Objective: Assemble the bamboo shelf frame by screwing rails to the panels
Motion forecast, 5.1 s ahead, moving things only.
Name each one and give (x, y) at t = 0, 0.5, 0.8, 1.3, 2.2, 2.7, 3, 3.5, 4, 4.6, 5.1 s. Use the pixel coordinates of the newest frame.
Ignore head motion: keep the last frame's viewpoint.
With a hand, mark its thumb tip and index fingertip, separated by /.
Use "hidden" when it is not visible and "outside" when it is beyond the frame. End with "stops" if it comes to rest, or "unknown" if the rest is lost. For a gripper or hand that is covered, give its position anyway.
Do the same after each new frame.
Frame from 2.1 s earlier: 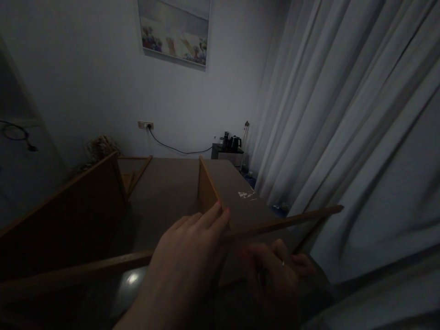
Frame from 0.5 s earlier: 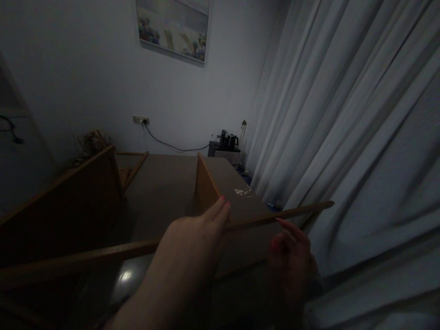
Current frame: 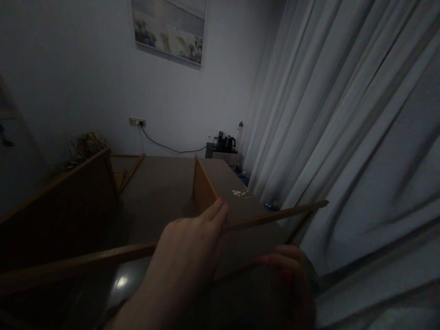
left hand: (220, 230)/(226, 207) (219, 232)/(227, 206) (213, 232)/(226, 206) (216, 232)/(226, 207) (215, 233)/(226, 206) (215, 233)/(226, 206) (208, 235)/(226, 204) (214, 233)/(225, 205) (211, 233)/(225, 205) (214, 230)/(225, 204) (218, 232)/(225, 205)
right hand: (278, 273)/(260, 264) (267, 260)/(254, 247) (262, 257)/(250, 243) (266, 258)/(255, 247) (247, 261)/(234, 254) (245, 262)/(229, 254) (241, 260)/(229, 252) (249, 257)/(242, 249) (247, 250)/(250, 271) (244, 249)/(244, 244) (241, 273)/(235, 259)

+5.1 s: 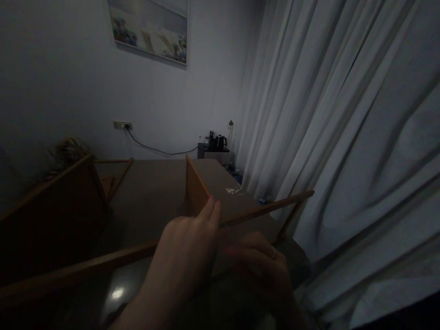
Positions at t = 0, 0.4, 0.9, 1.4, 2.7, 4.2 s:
left hand: (211, 229)/(217, 203) (205, 231)/(217, 204) (204, 231)/(217, 203) (201, 231)/(216, 205) (209, 227)/(216, 205) (208, 233)/(218, 205)
right hand: (234, 265)/(227, 253) (230, 255)/(227, 247) (240, 245)/(236, 236) (241, 247)/(230, 240) (257, 244)/(244, 252) (227, 269)/(228, 250)

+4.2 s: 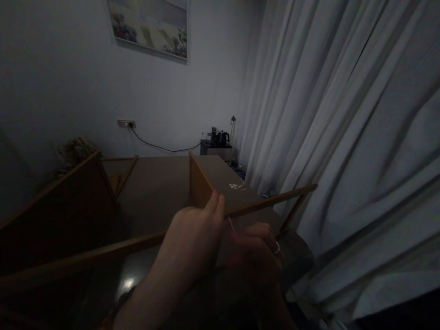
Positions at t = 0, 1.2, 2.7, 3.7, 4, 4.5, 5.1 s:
right hand: (231, 257)/(231, 239) (235, 247)/(231, 240) (242, 229)/(246, 247) (246, 236)/(251, 251) (245, 236)/(247, 225) (241, 237)/(236, 231) (238, 250)/(230, 238)

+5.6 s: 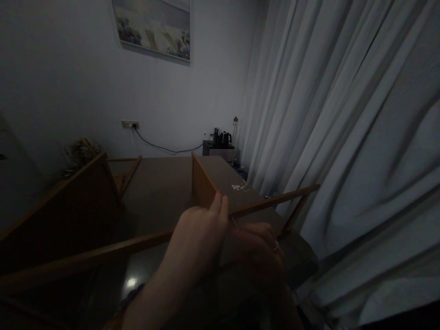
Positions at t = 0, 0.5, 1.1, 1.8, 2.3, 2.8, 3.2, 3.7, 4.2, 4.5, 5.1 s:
small metal hex key: (234, 223) (236, 224) (238, 226) (241, 229) (239, 227) (236, 226) (236, 224) (237, 225) (235, 226) (235, 221) (241, 226)
left hand: (211, 224)/(224, 198) (210, 225)/(224, 198) (217, 223)/(225, 198) (221, 220)/(225, 198) (222, 220)/(225, 199) (219, 221)/(225, 199) (214, 223)/(224, 199) (220, 221)/(225, 198) (217, 222)/(225, 198) (212, 223)/(225, 198) (222, 220)/(225, 198)
right hand: (237, 252)/(234, 234) (232, 244)/(234, 235) (244, 231)/(255, 250) (254, 231)/(251, 235) (252, 236)/(257, 255) (252, 242)/(244, 233) (241, 248)/(242, 238) (249, 232)/(244, 238) (248, 241)/(241, 238) (249, 236)/(238, 229) (251, 235)/(251, 227)

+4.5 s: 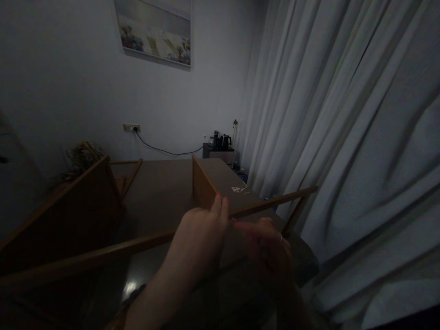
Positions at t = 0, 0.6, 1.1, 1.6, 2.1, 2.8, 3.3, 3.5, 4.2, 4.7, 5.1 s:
left hand: (212, 224)/(225, 199) (222, 221)/(225, 199) (224, 221)/(225, 200) (224, 221)/(225, 200) (221, 224)/(226, 200) (222, 223)/(224, 199) stops
right hand: (249, 236)/(238, 229) (250, 236)/(250, 227) (251, 229)/(261, 254) (248, 236)/(250, 256) (247, 237)/(249, 258) (246, 237)/(246, 259) (244, 235)/(243, 237) (245, 247)/(242, 238) (246, 234)/(244, 244) (258, 232)/(253, 232) (252, 237)/(253, 245)

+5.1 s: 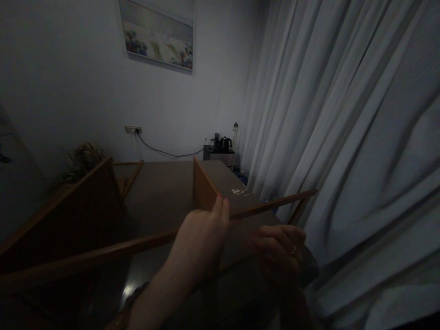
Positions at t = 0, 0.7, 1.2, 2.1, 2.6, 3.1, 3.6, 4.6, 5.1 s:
right hand: (252, 237)/(253, 246) (243, 240)/(247, 266) (236, 242)/(243, 257) (245, 238)/(246, 255) (245, 238)/(244, 254) (238, 235)/(241, 223) (247, 242)/(240, 234) (258, 225)/(253, 220) (252, 235)/(255, 242)

